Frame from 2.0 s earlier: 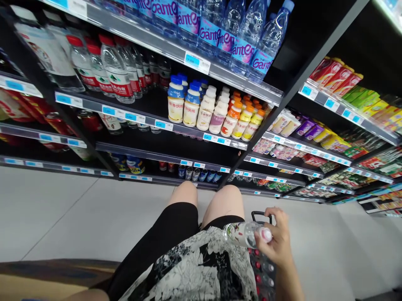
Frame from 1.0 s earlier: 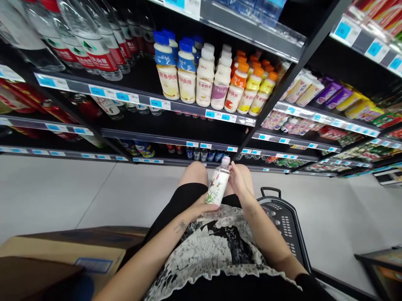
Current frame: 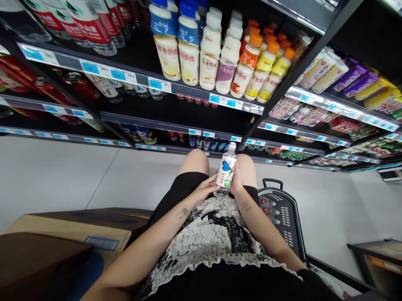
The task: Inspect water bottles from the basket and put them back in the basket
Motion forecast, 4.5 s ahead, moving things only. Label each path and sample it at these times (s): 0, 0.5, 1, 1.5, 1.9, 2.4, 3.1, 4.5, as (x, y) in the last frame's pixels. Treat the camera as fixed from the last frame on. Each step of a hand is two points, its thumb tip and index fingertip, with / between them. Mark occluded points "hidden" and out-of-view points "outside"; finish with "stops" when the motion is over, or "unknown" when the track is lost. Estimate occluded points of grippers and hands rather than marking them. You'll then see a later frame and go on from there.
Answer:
clear water bottle with white floral label and blue butterfly: (226, 171) (226, 174) (230, 173) (228, 172) (226, 170) (224, 169) (222, 172) (218, 170)
left hand: (222, 187)/(222, 172) (225, 196)/(224, 176) (226, 192)/(225, 177) (224, 186)/(224, 181) (220, 181)/(225, 177) (225, 185)/(224, 177) (216, 192)/(225, 192) (224, 192)/(226, 186)
right hand: (235, 161)/(220, 166) (233, 164)/(220, 170) (238, 163)/(222, 167) (242, 164)/(223, 166) (242, 164)/(224, 165) (241, 164)/(223, 163) (225, 180)/(219, 171) (224, 172)/(218, 171)

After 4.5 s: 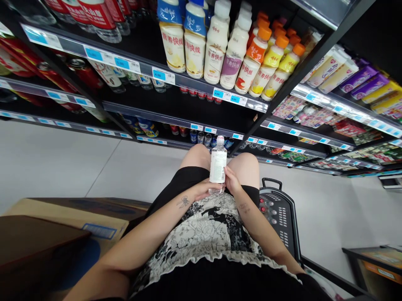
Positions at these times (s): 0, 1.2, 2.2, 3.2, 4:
clear water bottle with white floral label and blue butterfly: (218, 166) (218, 166) (217, 166) (217, 166) (237, 171)
left hand: (223, 187)/(225, 182) (223, 188)/(225, 181) (223, 188)/(225, 181) (223, 188)/(225, 181) (222, 166)/(221, 165)
right hand: (224, 168)/(218, 167) (223, 169)/(217, 167) (223, 169)/(217, 167) (223, 169)/(218, 167) (248, 165)/(227, 171)

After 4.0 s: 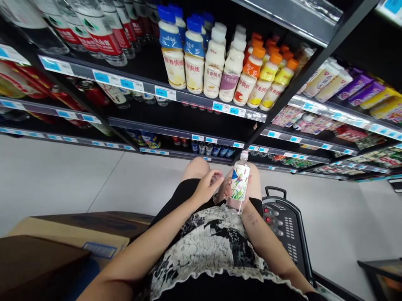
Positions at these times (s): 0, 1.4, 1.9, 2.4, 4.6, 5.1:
right hand: (250, 175)/(229, 183) (209, 162)/(202, 176) stops

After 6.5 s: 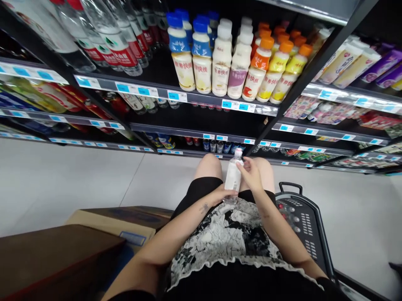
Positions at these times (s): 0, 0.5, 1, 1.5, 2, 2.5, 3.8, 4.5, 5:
right hand: (236, 164)/(241, 161) (241, 174)/(232, 172) (245, 172)/(232, 174) (245, 171)/(232, 173) stops

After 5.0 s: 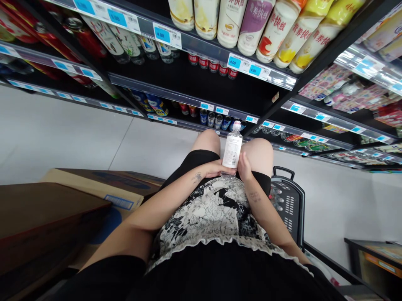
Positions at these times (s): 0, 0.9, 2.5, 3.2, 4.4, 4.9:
clear water bottle with white illustrated label and pink cap: (232, 150) (249, 156) (236, 156) (192, 123) hidden hidden
left hand: (235, 174)/(239, 166) (237, 170)/(236, 165) (229, 159)/(224, 151) (186, 111)/(180, 113) unknown
right hand: (241, 151)/(231, 149) (261, 149)/(238, 154) (238, 152)/(229, 153) (231, 142)/(223, 143) (217, 136)/(211, 139) (219, 137)/(212, 140)

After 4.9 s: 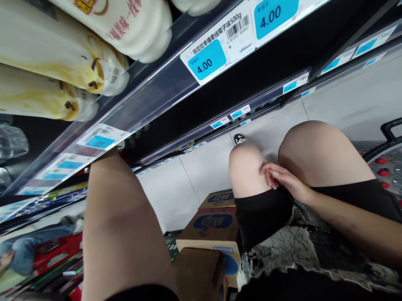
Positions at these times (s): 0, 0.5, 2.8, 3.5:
right hand: (272, 172)/(263, 176) (274, 169)/(268, 176) (396, 175)/(401, 177) outside

